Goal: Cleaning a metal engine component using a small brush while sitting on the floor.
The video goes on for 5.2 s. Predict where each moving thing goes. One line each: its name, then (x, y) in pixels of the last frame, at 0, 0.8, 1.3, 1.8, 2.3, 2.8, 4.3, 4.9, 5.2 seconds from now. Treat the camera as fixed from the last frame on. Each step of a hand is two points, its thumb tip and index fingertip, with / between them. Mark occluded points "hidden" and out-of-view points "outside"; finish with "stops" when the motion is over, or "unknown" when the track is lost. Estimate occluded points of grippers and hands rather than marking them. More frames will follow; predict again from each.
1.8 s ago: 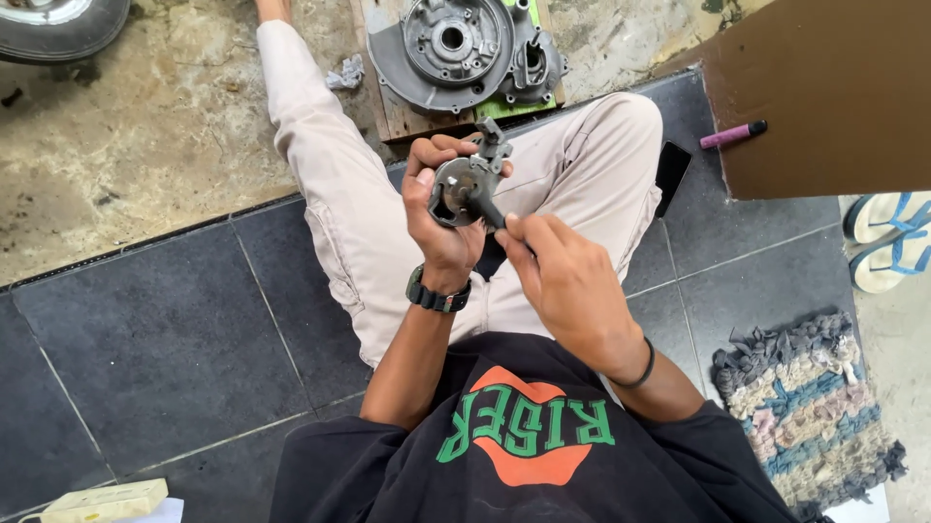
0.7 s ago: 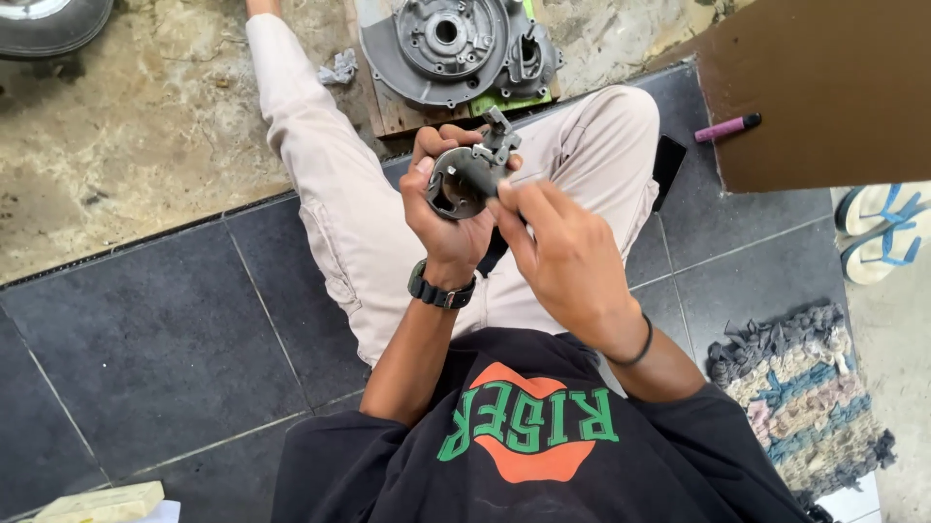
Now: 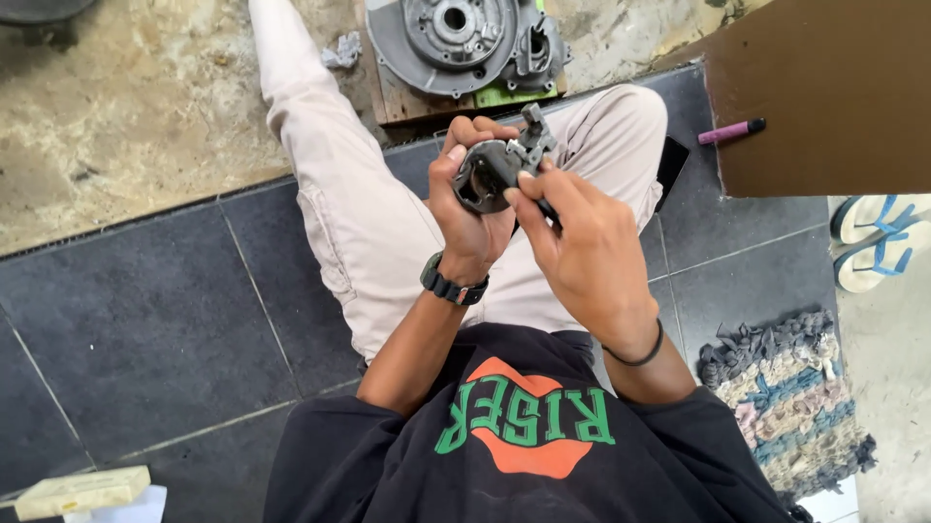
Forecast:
round metal engine component with bracket: (496, 167) (505, 178) (507, 180) (491, 168) (471, 173) (474, 169) (484, 172) (490, 167) (497, 175)
small black brush: (524, 189) (515, 200) (538, 173) (528, 194) (510, 210) (504, 182) (532, 207) (519, 180) (520, 153)
left hand: (455, 147)/(473, 153) (461, 150)/(490, 161) (469, 149)/(488, 160) (453, 144)/(472, 151) (429, 149)/(447, 155) (435, 152)/(451, 156) (439, 151)/(462, 155) (446, 149)/(471, 147) (458, 156)/(481, 154)
right hand: (513, 190)/(526, 193) (507, 207)/(520, 207) (531, 178)/(541, 185) (520, 206)/(532, 213) (506, 220)/(517, 229) (490, 187)/(505, 194) (525, 214)/(540, 223) (511, 194)/(524, 194) (517, 163)/(530, 168)

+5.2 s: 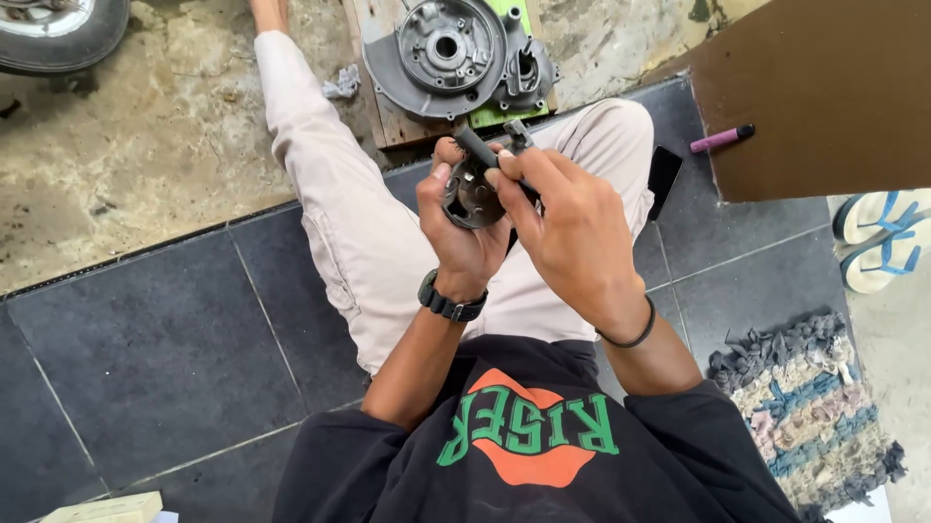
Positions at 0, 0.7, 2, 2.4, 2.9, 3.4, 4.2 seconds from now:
round metal engine component with bracket: (479, 186) (482, 185) (466, 180) (469, 185) (469, 183) (467, 183) (460, 186)
small black brush: (496, 164) (511, 172) (535, 200) (537, 206) (535, 210) (534, 205) (526, 213)
left hand: (438, 171)/(461, 167) (436, 169)/(455, 172) (419, 165)/(444, 155) (421, 169)/(452, 156) (421, 165)/(450, 154) (417, 172)/(447, 159) (409, 176)/(436, 160)
right hand: (494, 174)/(507, 178) (509, 180)/(520, 186) (533, 211)/(539, 213) (535, 221)/(542, 222) (536, 225)/(542, 228) (531, 217)/(536, 219) (524, 228)/(534, 230)

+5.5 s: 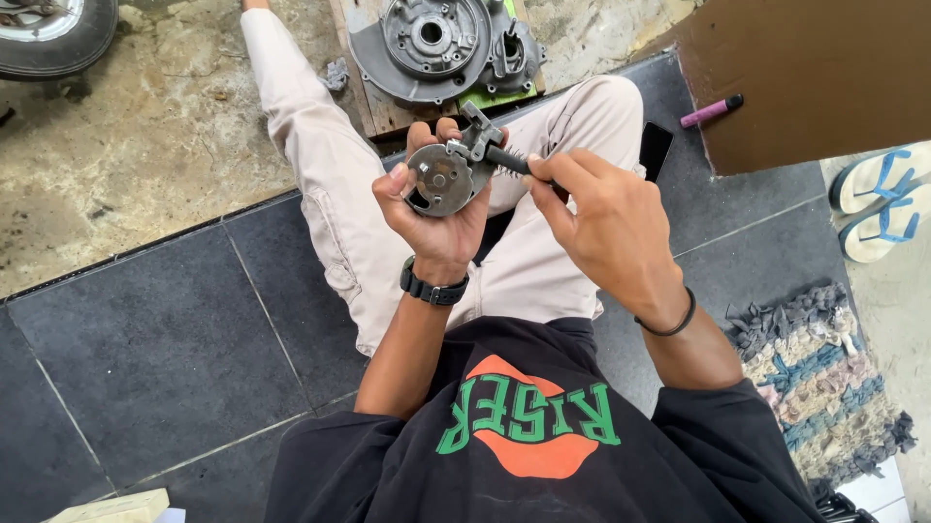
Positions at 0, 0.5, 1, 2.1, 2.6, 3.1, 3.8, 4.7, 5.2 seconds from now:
small black brush: (527, 169) (521, 186) (514, 199) (503, 200) (512, 194) (516, 200) (513, 191) (519, 182) (516, 183)
right hand: (526, 178)/(538, 182) (520, 196)/(531, 198) (518, 206)/(529, 210) (504, 215)/(517, 212) (513, 206)/(522, 206) (517, 211)/(525, 212) (514, 206)/(525, 206) (520, 199)/(530, 197) (515, 200)/(525, 197)

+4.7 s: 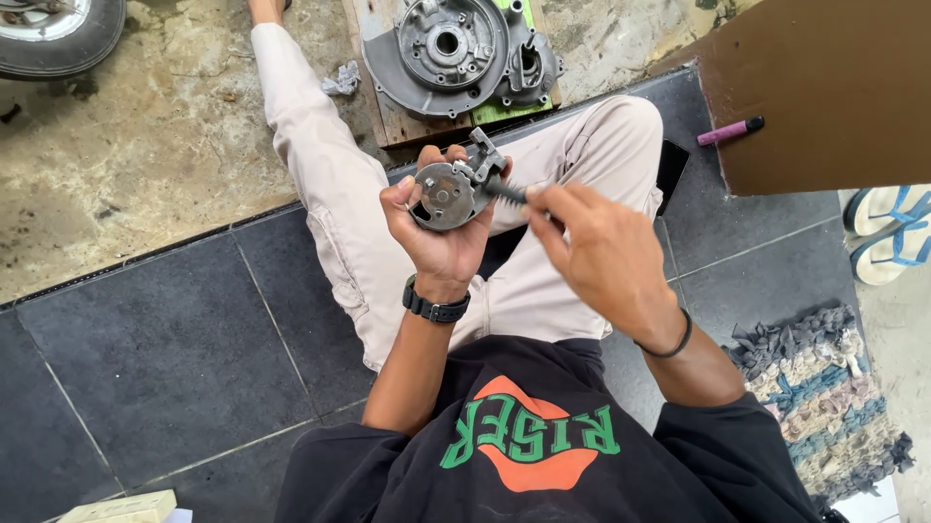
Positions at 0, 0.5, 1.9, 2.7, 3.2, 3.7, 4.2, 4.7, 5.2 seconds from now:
left hand: (403, 173)/(433, 161) (401, 173)/(430, 160) (398, 169)/(426, 158) (400, 178)/(429, 165) (398, 174)/(425, 154) (394, 176)/(417, 154) (393, 175)/(415, 150) (398, 177)/(417, 149) (403, 173)/(429, 155)
right hand: (526, 216)/(537, 214) (521, 216)/(532, 214) (518, 209)/(528, 208) (517, 222)/(527, 221) (517, 221)/(527, 220) (512, 214)/(517, 212) (511, 205)/(518, 205) (513, 203)/(522, 205) (522, 204)/(529, 204)

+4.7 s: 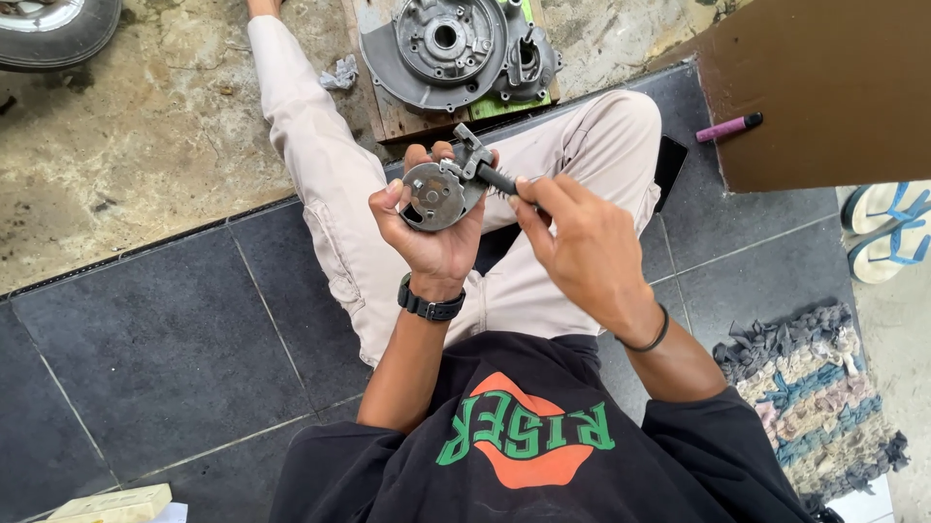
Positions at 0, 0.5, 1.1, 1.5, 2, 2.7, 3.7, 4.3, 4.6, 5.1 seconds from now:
small black brush: (515, 189) (523, 187) (512, 199) (516, 187) (509, 187) (504, 205) (510, 203) (511, 202) (518, 191) (519, 189)
left hand: (397, 173)/(417, 145) (402, 169)/(428, 151) (397, 168)/(422, 147) (393, 171)/(418, 155) (387, 169)/(413, 155) (386, 170)/(413, 156) (394, 169)/(419, 152) (392, 173)/(421, 160) stops
right hand: (513, 199)/(522, 201) (521, 200)/(529, 200) (513, 211)/(519, 210) (517, 195)/(526, 196) (508, 197)/(517, 198) (502, 215)/(512, 214) (508, 216)/(517, 215) (509, 216)/(518, 212) (518, 202)/(527, 201) (517, 199)/(529, 200)

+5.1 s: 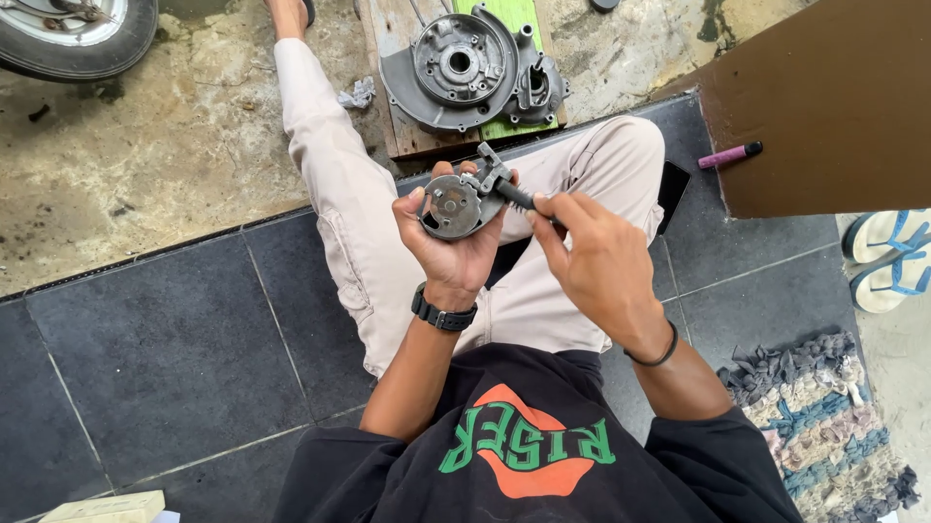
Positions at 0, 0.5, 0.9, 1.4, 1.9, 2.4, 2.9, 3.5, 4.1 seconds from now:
small black brush: (532, 203) (533, 213) (530, 227) (529, 224) (530, 225) (535, 223) (527, 224) (526, 229) (532, 213)
right hand: (531, 213)/(542, 214) (531, 226)/(541, 221) (529, 237)/(536, 236) (526, 237)/(535, 233) (527, 237)/(534, 233) (530, 234)/(540, 233) (525, 238)/(531, 232) (520, 239)/(530, 236) (527, 222)/(537, 220)

